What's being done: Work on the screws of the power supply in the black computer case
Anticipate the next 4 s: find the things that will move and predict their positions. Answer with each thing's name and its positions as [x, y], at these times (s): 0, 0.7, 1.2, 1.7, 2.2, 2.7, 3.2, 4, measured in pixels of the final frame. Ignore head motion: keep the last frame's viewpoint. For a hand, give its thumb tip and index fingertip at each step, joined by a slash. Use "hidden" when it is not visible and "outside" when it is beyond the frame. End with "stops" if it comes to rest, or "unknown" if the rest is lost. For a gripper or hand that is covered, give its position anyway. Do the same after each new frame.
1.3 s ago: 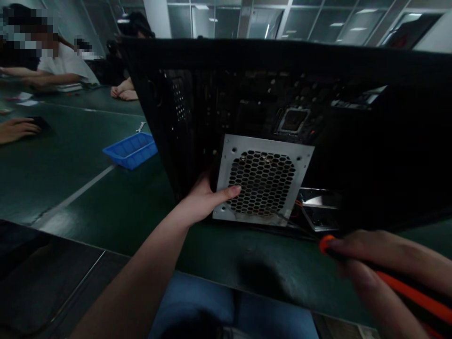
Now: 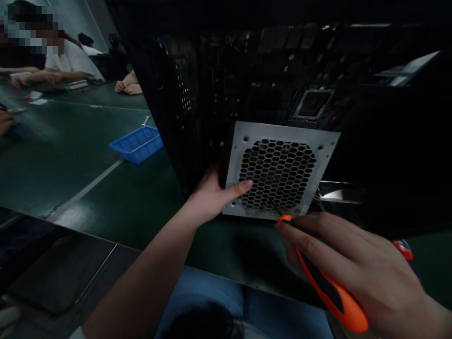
left hand: [253, 180]/[245, 160] [223, 223]/[229, 204] [227, 222]/[232, 204] [241, 206]/[228, 165] [235, 202]/[238, 178] [229, 200]/[237, 177] [260, 230]/[269, 197] [231, 217]/[234, 203]

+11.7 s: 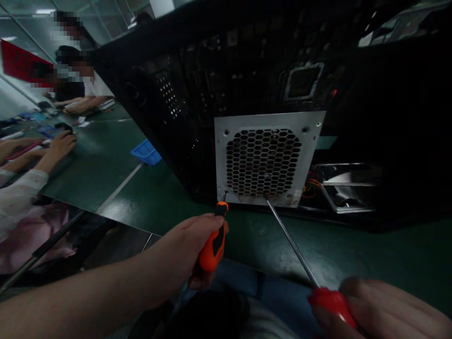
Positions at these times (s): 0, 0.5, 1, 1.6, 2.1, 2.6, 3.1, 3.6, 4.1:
orange and black screwdriver: [216, 235] [220, 231] [216, 233] [217, 233] [224, 232] [225, 228] [216, 222] stops
left hand: [220, 217]/[224, 238] [220, 217]/[230, 239] [220, 217]/[225, 252] [222, 219]/[223, 239] [225, 216]/[236, 233] [222, 220]/[227, 235] [157, 173]/[165, 176] [183, 164]/[181, 161] [172, 165]/[171, 166]

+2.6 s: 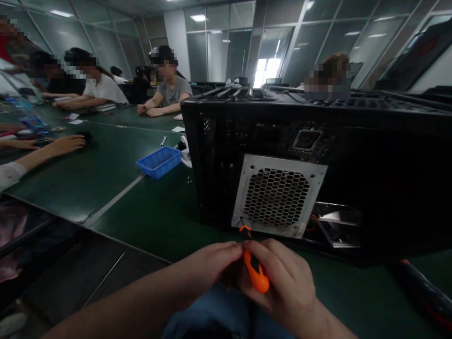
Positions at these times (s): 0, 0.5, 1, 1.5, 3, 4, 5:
left hand: [248, 248]/[248, 263] [174, 191]/[178, 194] [189, 183]/[186, 179] [179, 182]/[176, 183] [236, 224]/[239, 219] [238, 220]/[232, 220] [242, 224]/[236, 222]
right hand: [243, 271]/[244, 246] [241, 257]/[244, 242] [243, 262]/[244, 245] [246, 259]/[244, 246] [253, 252]/[244, 257] unknown

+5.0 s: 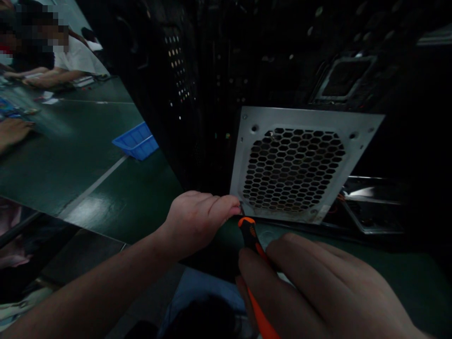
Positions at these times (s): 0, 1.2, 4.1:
orange and black screwdriver: [256, 259] [251, 262] [264, 268]
left hand: [241, 211]/[233, 208] [240, 211]/[235, 208] [222, 197]/[225, 203]
right hand: [257, 260]/[241, 263] [279, 286]/[247, 272] [256, 290]/[263, 282]

